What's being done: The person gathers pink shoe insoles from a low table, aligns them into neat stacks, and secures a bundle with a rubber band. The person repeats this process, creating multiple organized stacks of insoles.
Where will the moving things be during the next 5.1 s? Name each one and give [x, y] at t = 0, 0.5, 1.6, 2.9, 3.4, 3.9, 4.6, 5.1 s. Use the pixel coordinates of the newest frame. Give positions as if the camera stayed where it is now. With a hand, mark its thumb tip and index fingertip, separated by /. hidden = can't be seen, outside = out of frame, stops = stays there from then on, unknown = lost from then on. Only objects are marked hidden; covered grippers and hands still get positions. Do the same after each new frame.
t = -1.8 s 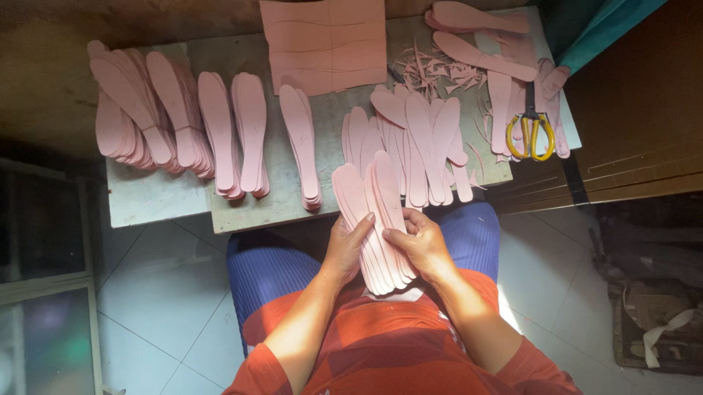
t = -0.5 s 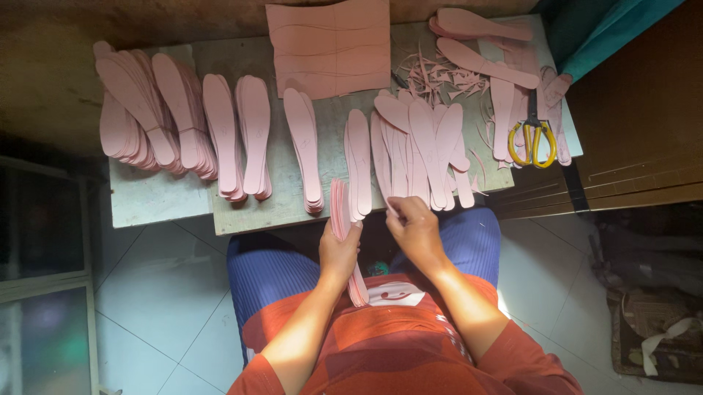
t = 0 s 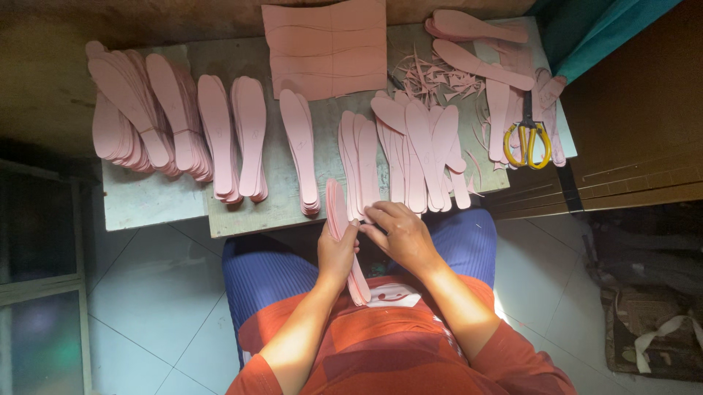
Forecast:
stack of pink insoles: [344, 236] [345, 236] [342, 236] [344, 236] [355, 210] [378, 202] [368, 212] [367, 214]
loose pile of pink insoles: [423, 154] [423, 154] [423, 154] [437, 145] stops
left hand: [356, 221]/[353, 218] [360, 222]/[355, 219] [355, 221]/[349, 216] [358, 222]/[351, 217] [361, 200]/[363, 184] [363, 210]/[374, 202] [374, 217]/[368, 202] [378, 223]/[363, 205]
right hand: [366, 229]/[369, 211] [413, 192]/[416, 180] [400, 193]/[398, 177] [404, 189]/[400, 176] [366, 246]/[362, 227] [387, 229]/[383, 214] [382, 227]/[378, 226] [395, 219]/[386, 204]

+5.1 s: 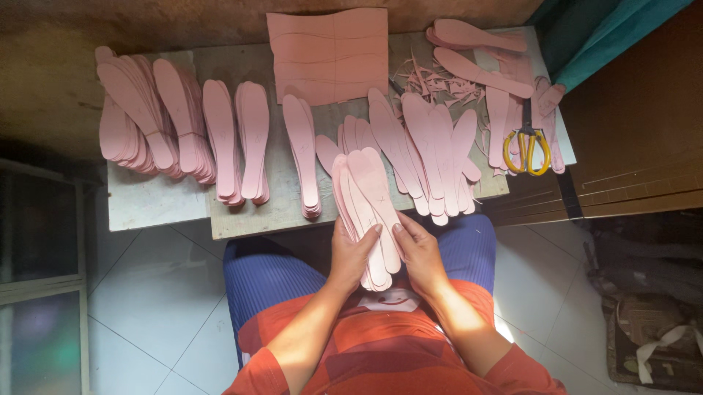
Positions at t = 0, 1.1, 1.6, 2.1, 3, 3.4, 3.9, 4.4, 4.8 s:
stack of pink insoles: [367, 217] [378, 217] [384, 214] [378, 218] [390, 221] [396, 221] [396, 223] [398, 221] [408, 220]
left hand: [378, 227]/[363, 209] [381, 229]/[373, 208] [378, 229]/[367, 207] [379, 227]/[367, 210] [385, 234]/[375, 214] [385, 233]/[378, 214] [390, 242]/[375, 212] [378, 226]/[369, 209] [377, 230]/[381, 214]

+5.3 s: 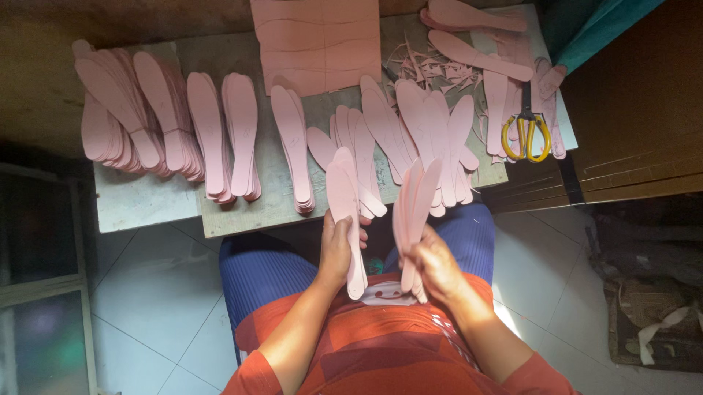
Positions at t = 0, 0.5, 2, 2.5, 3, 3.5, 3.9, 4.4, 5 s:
stack of pink insoles: [414, 225] [464, 214] [349, 242] [346, 228] [343, 218] [344, 221] [377, 202] [405, 176] [345, 166]
small bunch of pink insoles: [346, 219] [413, 177] [489, 121] stops
single pink insole: hidden hidden [361, 153] [351, 138] [367, 141] stops
single pink insole: hidden hidden [350, 142] [368, 130] [373, 202] [361, 205] hidden hidden hidden
left hand: [348, 218]/[353, 207] [423, 168]/[409, 154] [346, 221]/[364, 217] [361, 223]/[350, 214] [340, 207]/[355, 202] [351, 213]/[334, 204] [387, 211]/[381, 196] [398, 191]/[388, 169] [350, 169]/[362, 168]
right hand: [403, 245]/[393, 228] [450, 247]/[440, 220] [367, 181]/[379, 165] [367, 140]/[375, 132] [375, 197]/[370, 189] [370, 218]/[366, 212] [406, 199]/[392, 181] [398, 183]/[431, 153] [387, 226]/[393, 187]

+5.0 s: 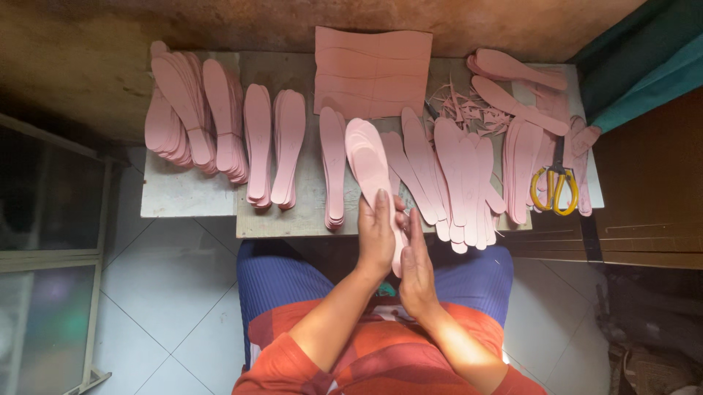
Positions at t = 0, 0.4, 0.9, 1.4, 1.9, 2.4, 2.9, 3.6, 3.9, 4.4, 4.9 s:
stack of pink insoles: [377, 189] [372, 193] [320, 172] [332, 156] [331, 157] [340, 161] [376, 186] [414, 227] [417, 233] [417, 246] [413, 247]
left hand: [381, 193]/[391, 193] [379, 211]/[393, 206] [326, 182]/[307, 163] [336, 168]/[322, 145] [336, 170]/[327, 147] [362, 193]/[345, 159] [387, 219]/[371, 186] [409, 262]/[407, 229] [413, 266]/[414, 236] stops
right hand: [409, 253]/[419, 216] [388, 270]/[399, 237] [337, 225]/[339, 214] [335, 206]/[341, 199] [337, 209]/[345, 200] [352, 226]/[365, 210] [367, 254]/[381, 240] [427, 228]/[446, 192] [430, 230]/[448, 193] [436, 229]/[447, 196] [431, 231]/[442, 201]

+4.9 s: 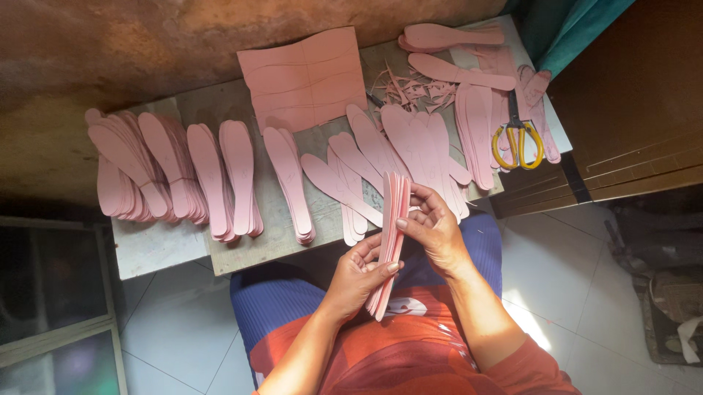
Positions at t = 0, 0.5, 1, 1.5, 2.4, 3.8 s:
stack of pink insoles: [390, 241] [389, 244] [383, 242] [381, 244] [337, 211] [295, 176]
left hand: [394, 265]/[391, 234] [392, 266]/[389, 235] [386, 264]/[384, 233] [382, 265]/[375, 233] [339, 241]/[323, 212] [302, 189]/[284, 179]
right hand: [402, 222]/[407, 188] [398, 220]/[402, 188] [396, 219]/[397, 190] [384, 220]/[386, 191] [331, 193]/[329, 163] [315, 200]/[310, 190]

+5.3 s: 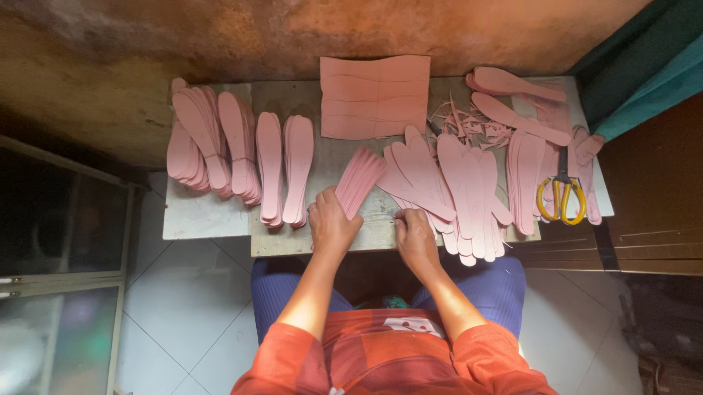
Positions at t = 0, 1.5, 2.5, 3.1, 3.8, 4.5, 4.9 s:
stack of pink insoles: [355, 189] [396, 228] [382, 287] [371, 268] [357, 262] [352, 262] [361, 261]
narrow stack of pink insoles: [355, 189] [396, 229] [385, 284] [373, 265] [359, 259] [354, 258] [363, 258]
pink sheet with traced outlines: [375, 98] [375, 98] [375, 98] [375, 98] [375, 98] [377, 83] [422, 91]
single pink insole: [421, 181] [421, 181] [421, 181] [421, 181] [395, 170] [381, 174] [381, 174]
loose pile of pink insoles: [470, 197] [470, 197] [470, 197] [470, 197] [463, 187] [461, 195] [446, 199]
left hand: [356, 215]/[334, 186] [385, 236]/[354, 198] [398, 274]/[388, 259] [375, 270]/[375, 258] [358, 257]/[364, 252] [352, 255]/[357, 249] [363, 252]/[369, 248]
right hand: [397, 217]/[397, 211] [398, 269]/[393, 245] [381, 230]/[386, 231] [404, 182]/[398, 191] [402, 171]/[408, 151] [423, 116]/[425, 116] [469, 115]/[468, 113]

